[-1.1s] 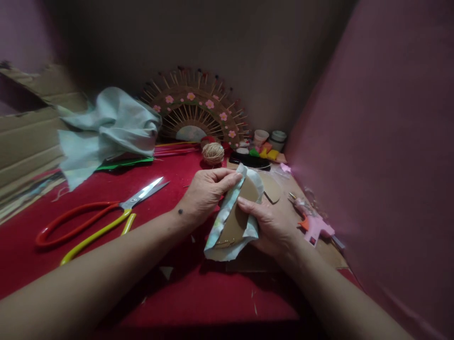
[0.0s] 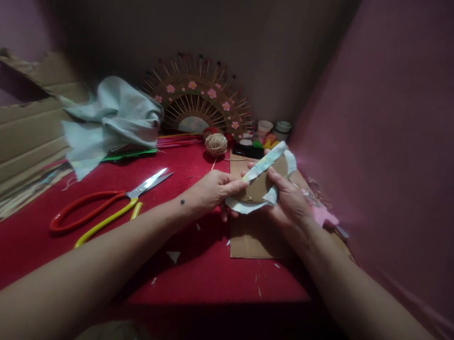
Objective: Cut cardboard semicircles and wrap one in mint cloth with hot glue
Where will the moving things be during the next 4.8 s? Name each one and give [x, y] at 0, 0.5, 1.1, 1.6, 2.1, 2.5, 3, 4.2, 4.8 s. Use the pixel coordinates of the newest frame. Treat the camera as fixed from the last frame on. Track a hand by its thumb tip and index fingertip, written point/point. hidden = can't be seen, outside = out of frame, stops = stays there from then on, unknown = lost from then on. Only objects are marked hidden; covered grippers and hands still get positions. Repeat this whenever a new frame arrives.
cardboard semicircle wrapped in mint cloth: [261, 180] [267, 178] [271, 175] [272, 176] [273, 175] [273, 176] [274, 176] [439, 148] [300, 157]
pink hot glue gun: [321, 213] [321, 213] [321, 213] [321, 213] [321, 213] [321, 213] [321, 213] [353, 232] [225, 171]
left hand: [255, 185]/[250, 198] [249, 187]/[248, 202] [245, 183]/[238, 199] [235, 191]/[229, 198] [237, 181]/[237, 181] [239, 187]/[238, 191] [237, 188]/[236, 196] [297, 222]/[310, 200] [226, 196]/[227, 201]
right hand: [266, 166]/[266, 151] [271, 163]/[267, 155] [275, 162]/[271, 154] [274, 163]/[268, 159] [281, 160]/[276, 154] [280, 160]/[275, 156] [276, 162]/[270, 156] outside [311, 141]/[309, 130]

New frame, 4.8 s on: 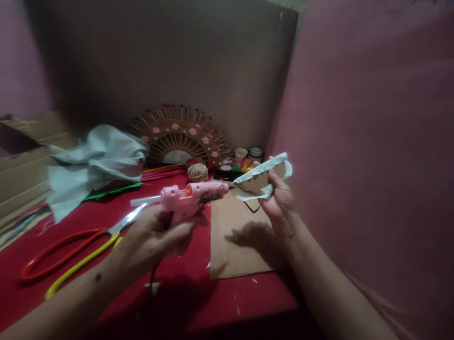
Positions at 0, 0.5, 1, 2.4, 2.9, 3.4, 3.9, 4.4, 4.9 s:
pink hot glue gun: [190, 199] [200, 200] [205, 204] hidden [209, 210] [206, 207] [204, 204] [201, 205] [210, 212]
left hand: [198, 218]/[202, 223] [208, 214]/[205, 222] [208, 220]/[209, 228] unknown
right hand: [268, 166]/[266, 158] [268, 172]/[265, 163] [267, 173]/[265, 161] [265, 173]/[263, 161] [263, 175]/[262, 161] [263, 174]/[261, 163] [264, 174]/[263, 162] [264, 174]/[262, 162] [274, 168]/[273, 156]

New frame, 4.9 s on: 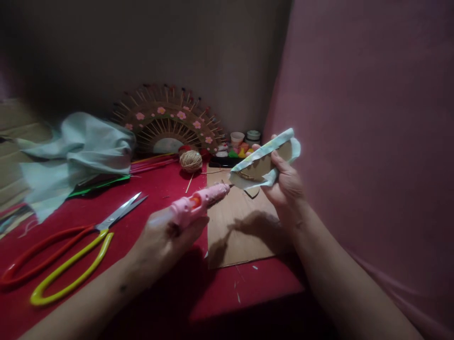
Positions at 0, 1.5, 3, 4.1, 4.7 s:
cardboard semicircle wrapped in mint cloth: [265, 163] [241, 171] [246, 172] [246, 176] [241, 179]
pink hot glue gun: [196, 203] [275, 216] stops
left hand: [208, 215]/[216, 206] [212, 188]/[211, 194] [215, 190]/[212, 188] [207, 188]/[206, 184] [220, 191]/[218, 201]
right hand: [272, 149]/[270, 135] [244, 158]/[245, 142] [244, 161]/[246, 145] [247, 163]/[245, 152] [236, 171]/[231, 165]

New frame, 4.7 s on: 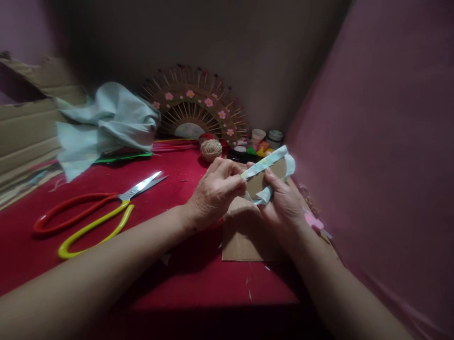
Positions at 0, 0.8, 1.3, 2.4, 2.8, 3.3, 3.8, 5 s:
cardboard semicircle wrapped in mint cloth: [268, 177] [261, 179] [262, 180] [260, 180] [258, 180] [257, 181] [259, 180] [261, 179]
left hand: [246, 184]/[241, 193] [241, 183]/[235, 161] [236, 189]/[237, 184] [241, 185]/[239, 179] [245, 197]/[234, 192] [243, 178]/[236, 191] [234, 193]/[237, 196] [238, 183]/[234, 190]

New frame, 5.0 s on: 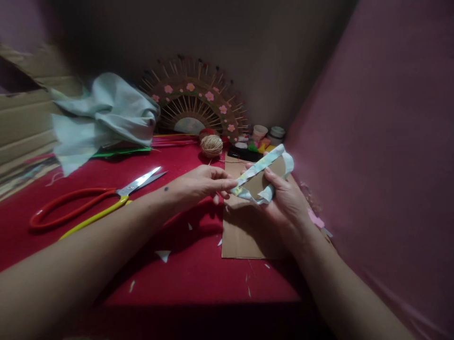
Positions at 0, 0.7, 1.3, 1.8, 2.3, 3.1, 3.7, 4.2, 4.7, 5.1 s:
cardboard semicircle wrapped in mint cloth: [263, 177] [264, 178] [266, 178] [265, 178] [260, 179] [255, 179] [254, 184] [240, 215] [238, 157] [258, 165]
left hand: [239, 180]/[235, 187] [240, 189]/[239, 187] [238, 187]/[238, 187] [242, 185]/[233, 190] [241, 189]/[232, 186] [248, 200]/[247, 193] [243, 196]/[241, 195] [246, 185]/[248, 187] unknown
right hand: [263, 167]/[259, 160] [265, 167]/[260, 163] [267, 167]/[266, 159] [264, 168]/[263, 157] [259, 170]/[255, 161] [256, 167]/[256, 154] [258, 169]/[257, 157] [240, 197]/[233, 190] [257, 178]/[249, 168] [261, 170]/[261, 157]

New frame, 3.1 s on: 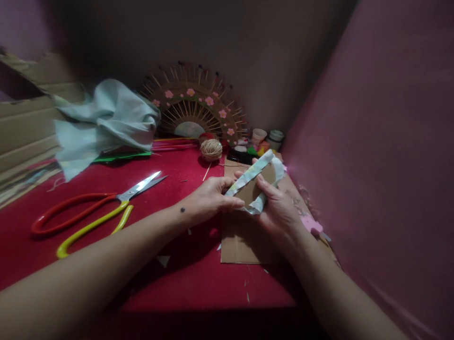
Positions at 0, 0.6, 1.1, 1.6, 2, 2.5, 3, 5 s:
cardboard semicircle wrapped in mint cloth: [254, 184] [253, 189] [239, 221] [237, 163] [256, 171] [257, 176] [262, 181] [224, 217]
scissors with red and yellow handles: [107, 207] [107, 207] [107, 207] [107, 207] [107, 207] [107, 207] [107, 207] [159, 234]
left hand: [246, 205]/[245, 198] [242, 201]/[240, 200] [245, 191]/[246, 192] unknown
right hand: [254, 173]/[254, 159] [257, 175]/[255, 163] [238, 203]/[232, 196] [255, 183]/[247, 173] [259, 176]/[259, 163] [261, 176]/[262, 160] [268, 177]/[271, 166] [232, 202]/[228, 196]

